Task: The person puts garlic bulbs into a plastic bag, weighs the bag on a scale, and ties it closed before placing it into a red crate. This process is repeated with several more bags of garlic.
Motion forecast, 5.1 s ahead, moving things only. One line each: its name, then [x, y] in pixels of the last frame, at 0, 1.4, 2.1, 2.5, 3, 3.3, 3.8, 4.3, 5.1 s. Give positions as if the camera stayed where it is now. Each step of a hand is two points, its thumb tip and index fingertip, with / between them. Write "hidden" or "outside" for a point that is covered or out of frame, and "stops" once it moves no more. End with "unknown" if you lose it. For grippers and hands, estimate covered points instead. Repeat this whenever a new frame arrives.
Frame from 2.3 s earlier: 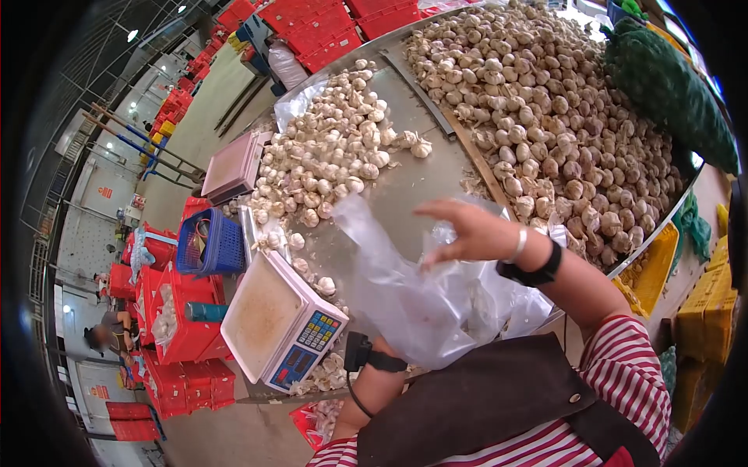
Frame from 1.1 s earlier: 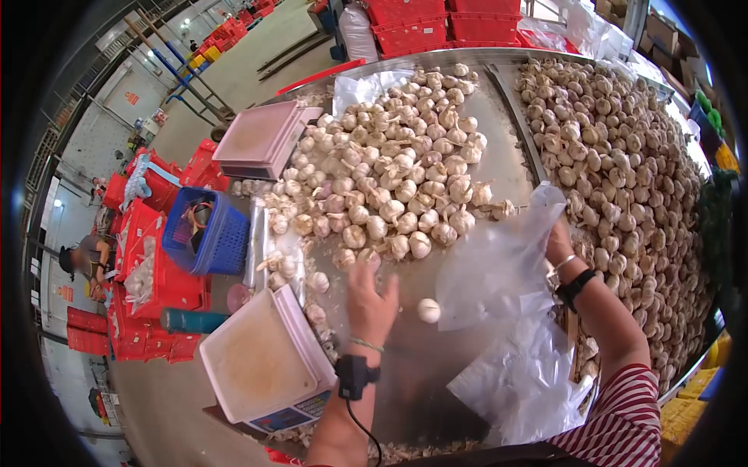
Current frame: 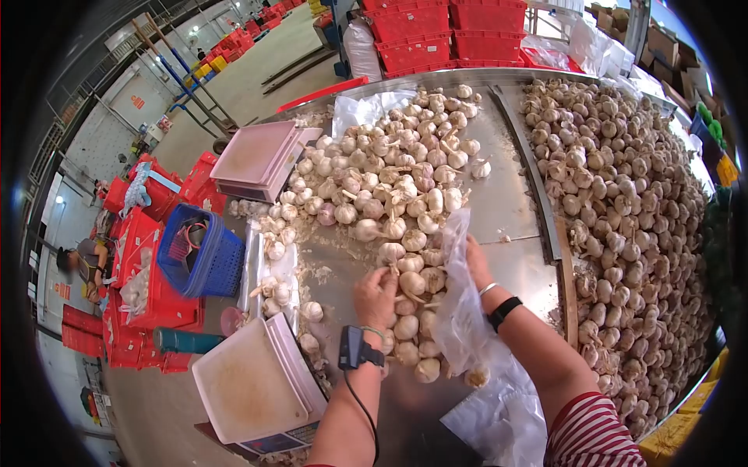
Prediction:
clear plastic bag: [460, 298] outside outside [453, 429] [441, 331] [419, 308] outside outside hidden
bunch of garlic bulbs: [416, 309] [431, 355] [431, 355] [431, 355] [416, 290] [416, 302] outside outside hidden
left hand: [393, 274]/[387, 271] outside outside [398, 413]/[390, 414] [371, 304]/[372, 307] [341, 297]/[342, 299] outside outside outside
right hand: [452, 244]/[449, 239] outside outside [499, 393]/[507, 384] [479, 263]/[483, 261] [497, 268]/[500, 277] [466, 434]/[469, 433] outside [458, 461]/[462, 459]

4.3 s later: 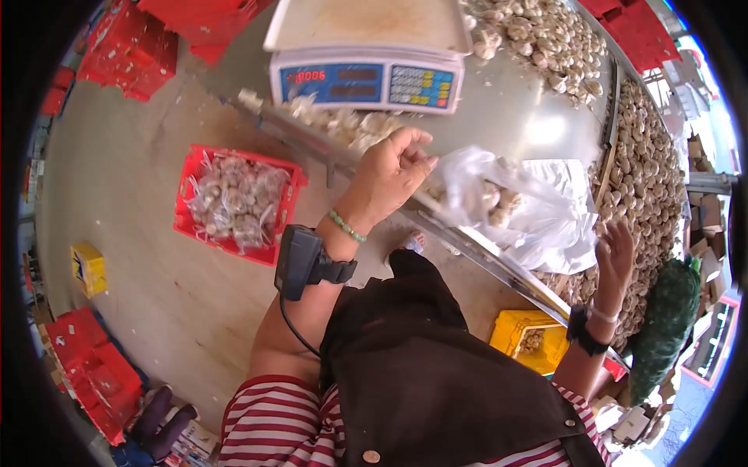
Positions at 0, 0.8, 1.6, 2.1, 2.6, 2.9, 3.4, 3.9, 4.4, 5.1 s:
left hand: [426, 162]/[425, 145] [326, 338]/[329, 339] [358, 328]/[360, 327] [399, 361]/[398, 361] [413, 374]/[411, 376] [414, 368]/[412, 371] [406, 365]/[404, 367] [406, 362]/[404, 364] [405, 362]/[404, 363] [409, 373]/[407, 374]
right hand: [598, 242]/[612, 222] [438, 265]/[440, 266] [421, 340]/[422, 317] [436, 365]/[434, 344] [450, 369]/[448, 349] [451, 360]/[451, 342] [436, 198]/[439, 185] [455, 205]/[460, 193] [467, 194]/[469, 194] [453, 350]/[450, 336]

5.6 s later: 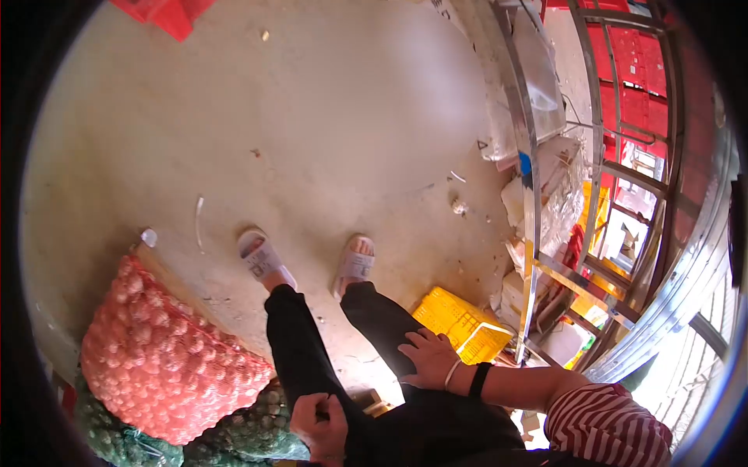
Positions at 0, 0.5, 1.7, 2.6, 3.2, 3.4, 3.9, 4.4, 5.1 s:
left hand: [332, 399]/[327, 400] [333, 403]/[329, 406] [336, 393]/[325, 392] [356, 373]/[340, 369] [529, 166]/[546, 151] [521, 168]/[541, 151] [274, 339]/[254, 327] unknown
right hand: [407, 376]/[404, 347] [402, 380]/[401, 361] [391, 405]/[394, 393] [400, 394]/[399, 384] [473, 261]/[473, 256] [445, 275]/[442, 271] [445, 404]/[438, 384] unknown

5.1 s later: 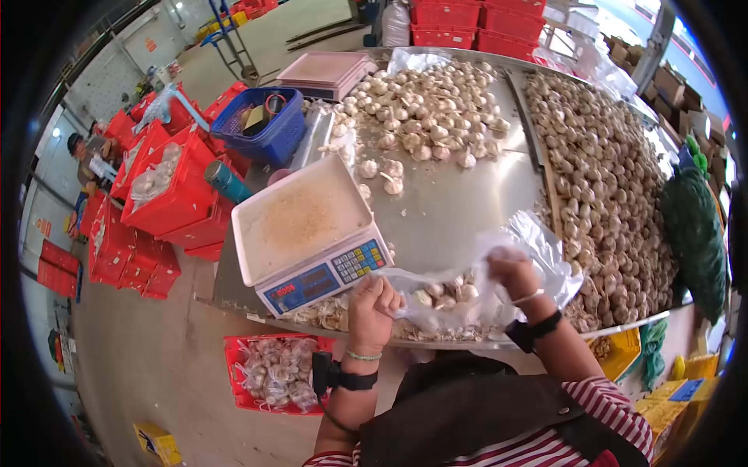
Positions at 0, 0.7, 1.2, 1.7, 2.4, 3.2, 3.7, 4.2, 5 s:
clear plastic bag: [446, 292] [329, 161] [273, 221] [246, 206] [254, 218] [285, 216] [278, 214] [282, 220] [248, 217]
bunch of garlic bulbs: [446, 293] [342, 161] [277, 222] [248, 213] [260, 227] [300, 222] [294, 221] [294, 225] [259, 233]
garlic bulb with stem: hidden hidden hidden hidden [430, 244] [516, 278] hidden hidden hidden
left hand: [381, 278]/[389, 284] [190, 165]/[197, 157] [203, 222]/[208, 217] [193, 177]/[200, 171] [215, 204]/[216, 195] [236, 210]/[225, 203] [238, 213]/[230, 206] [232, 220]/[232, 216] [215, 215]/[216, 208]
right hand: [492, 262]/[487, 261] [423, 107]/[410, 107] [393, 155]/[390, 158] [424, 155]/[419, 154] [438, 230]/[429, 227] [525, 283]/[514, 261] [639, 368]/[639, 363] [557, 210]/[552, 196] [393, 173]/[400, 158]

